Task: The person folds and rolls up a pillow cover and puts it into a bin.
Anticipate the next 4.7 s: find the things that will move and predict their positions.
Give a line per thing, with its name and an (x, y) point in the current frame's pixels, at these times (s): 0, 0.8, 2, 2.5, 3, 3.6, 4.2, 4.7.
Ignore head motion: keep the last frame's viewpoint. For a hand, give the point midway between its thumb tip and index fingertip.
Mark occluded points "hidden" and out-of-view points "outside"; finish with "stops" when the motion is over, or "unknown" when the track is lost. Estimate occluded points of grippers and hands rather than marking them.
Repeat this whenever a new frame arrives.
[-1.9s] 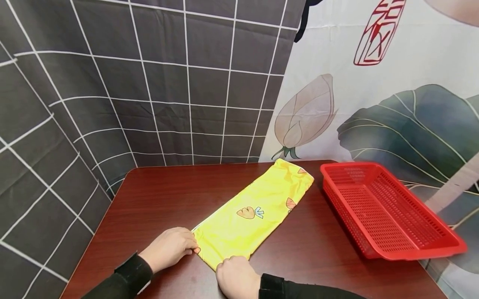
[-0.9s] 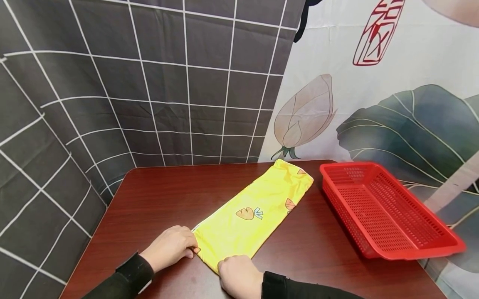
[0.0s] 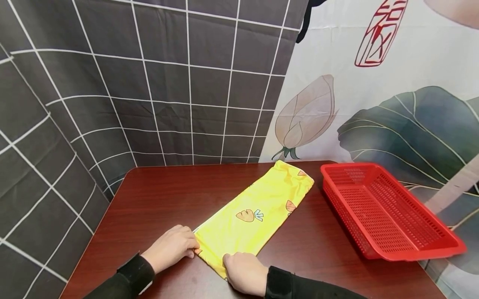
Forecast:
left hand: (198, 256) (199, 252) (201, 248) (197, 250) (200, 250) stops
right hand: (231, 272) (233, 271) (233, 272) (230, 271) (232, 275) (228, 284) (229, 280) (230, 278)

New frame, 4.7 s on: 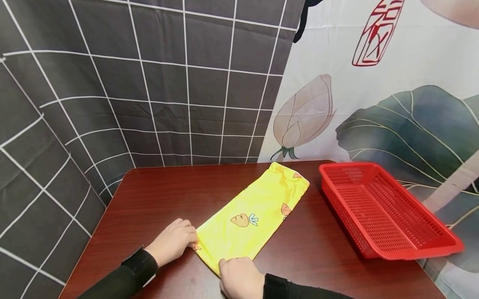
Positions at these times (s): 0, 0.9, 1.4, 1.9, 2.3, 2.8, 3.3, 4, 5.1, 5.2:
left hand: (198, 247) (197, 247) (200, 244) (201, 244) (201, 243) (200, 242) (199, 249) (201, 265) (208, 264) (209, 265)
right hand: (228, 278) (235, 272) (233, 270) (228, 276) (229, 279) (230, 279) (231, 282) (245, 281) (259, 283) (260, 282)

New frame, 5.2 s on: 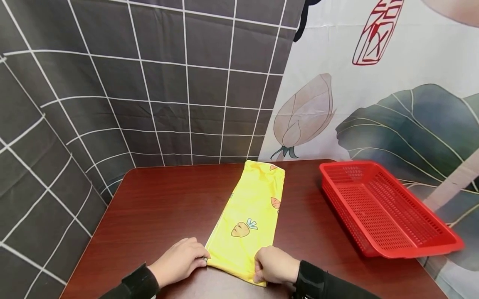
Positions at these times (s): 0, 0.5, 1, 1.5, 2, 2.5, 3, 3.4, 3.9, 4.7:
left hand: (210, 264) (214, 258) (218, 260) (216, 265) (213, 266) (214, 265) (214, 260) (213, 264) (214, 262) (219, 254)
right hand: (261, 281) (264, 281) (256, 279) (256, 284) (261, 281) (261, 280) (261, 277) (260, 279) (265, 273) (263, 269)

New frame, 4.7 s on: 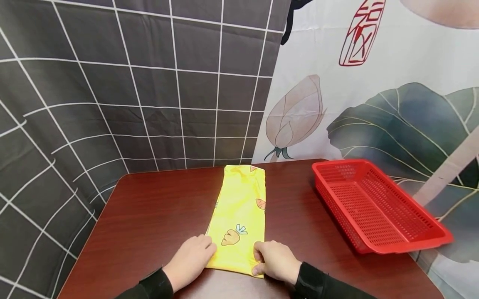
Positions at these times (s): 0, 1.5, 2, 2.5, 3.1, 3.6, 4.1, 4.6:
left hand: (214, 256) (208, 278) (210, 275) (211, 272) (210, 272) (212, 267) (208, 261) (212, 268)
right hand: (258, 270) (256, 278) (260, 274) (262, 273) (268, 271) (267, 271) (267, 271) (255, 269)

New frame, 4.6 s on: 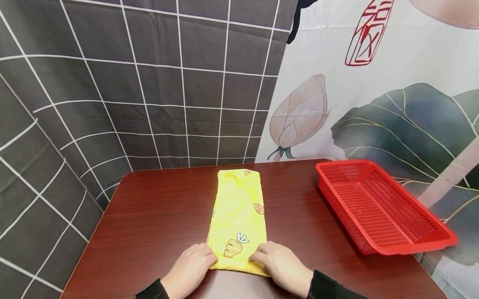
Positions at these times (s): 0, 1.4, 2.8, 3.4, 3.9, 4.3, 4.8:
right hand: (259, 268) (265, 273) (265, 271) (267, 269) (263, 269) (262, 279) (262, 274)

